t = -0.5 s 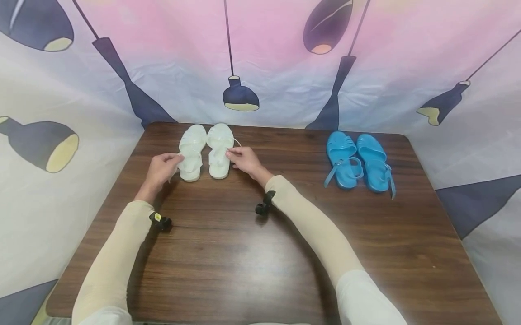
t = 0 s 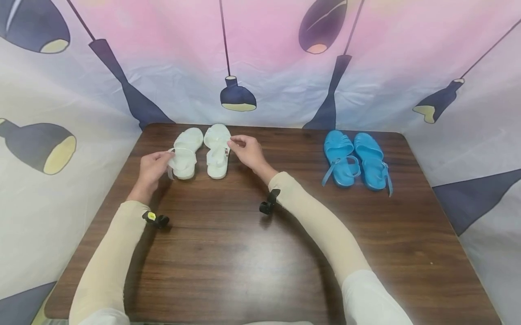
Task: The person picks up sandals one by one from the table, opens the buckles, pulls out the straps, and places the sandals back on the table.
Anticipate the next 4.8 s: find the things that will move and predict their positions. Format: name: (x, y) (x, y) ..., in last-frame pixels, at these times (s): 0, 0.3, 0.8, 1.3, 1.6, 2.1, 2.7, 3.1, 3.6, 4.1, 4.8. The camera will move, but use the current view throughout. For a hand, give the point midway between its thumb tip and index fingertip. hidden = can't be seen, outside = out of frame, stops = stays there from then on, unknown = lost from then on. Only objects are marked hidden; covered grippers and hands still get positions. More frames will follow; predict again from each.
white sandal: (186, 153) (186, 146) (207, 144) (239, 157) (257, 169) (274, 190) (277, 200) stops
left hand: (166, 154) (166, 148) (185, 148) (219, 164) (240, 178) (258, 197) (263, 208) (261, 211) (254, 216) stops
right hand: (222, 140) (211, 137) (208, 146) (239, 162) (258, 177) (275, 197) (278, 208) (269, 198) (259, 210) stops

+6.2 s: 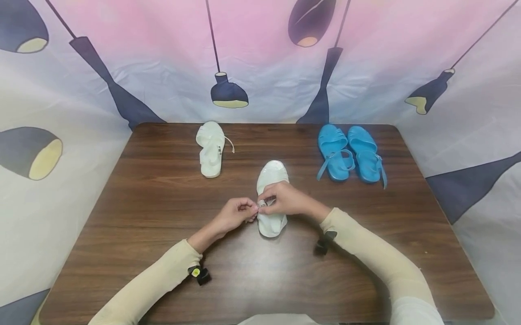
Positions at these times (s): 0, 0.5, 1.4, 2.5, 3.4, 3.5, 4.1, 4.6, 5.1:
left hand: (251, 211) (250, 213) (250, 214) (249, 213) (250, 210) (249, 209) (252, 198) (243, 196) (254, 205)

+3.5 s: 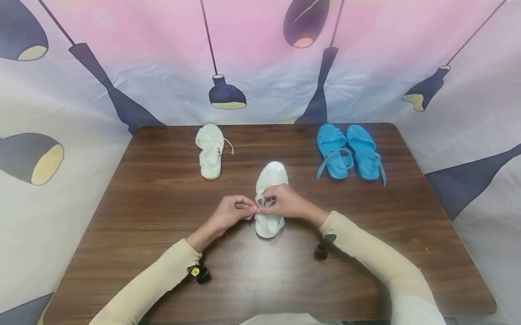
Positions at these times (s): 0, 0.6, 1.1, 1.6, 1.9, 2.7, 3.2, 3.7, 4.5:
left hand: (249, 209) (251, 199) (242, 197) (254, 205) (258, 206) stops
right hand: (253, 212) (253, 211) (254, 206) (257, 202) (257, 204) (260, 206) (262, 203) (259, 206) (256, 200)

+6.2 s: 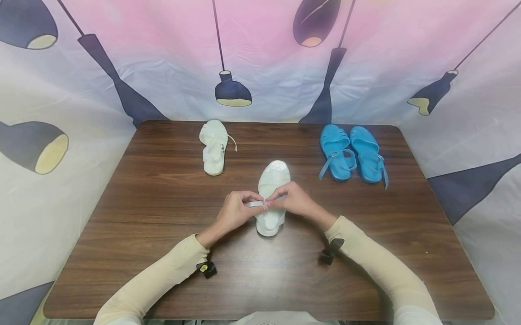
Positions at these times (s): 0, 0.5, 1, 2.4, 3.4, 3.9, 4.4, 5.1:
right hand: (260, 205) (259, 204) (260, 206) (274, 199) (256, 186) (263, 185) (279, 210) (272, 214)

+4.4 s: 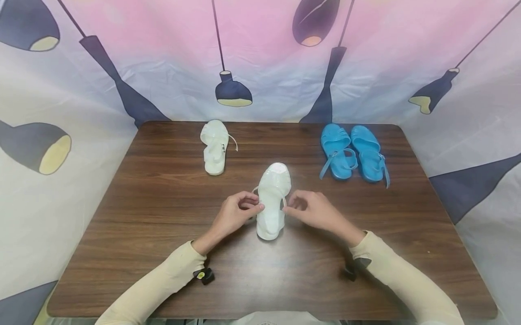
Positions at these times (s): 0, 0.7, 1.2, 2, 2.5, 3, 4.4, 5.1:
white sandal: (272, 200) (272, 201) (272, 201) (271, 189) (268, 174) (256, 160) (183, 141) (183, 148)
left hand: (255, 204) (255, 208) (257, 208) (255, 196) (252, 182) (243, 168) (167, 148) (167, 151)
right hand: (279, 209) (272, 213) (271, 212) (270, 200) (267, 186) (255, 170) (215, 149) (213, 152)

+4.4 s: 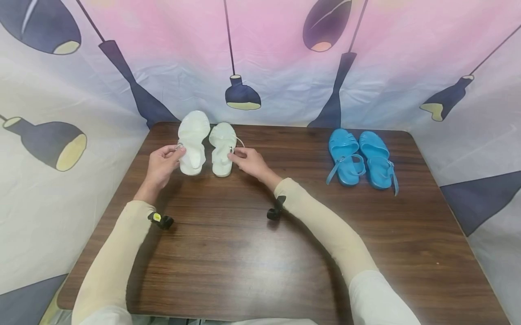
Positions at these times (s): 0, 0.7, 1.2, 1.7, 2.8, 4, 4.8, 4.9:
left hand: (176, 149) (177, 152) (176, 149) (178, 149) (224, 143) (325, 155) (337, 159) (337, 159)
right hand: (223, 151) (220, 154) (219, 154) (219, 154) (270, 136) (352, 151) (351, 156) (352, 156)

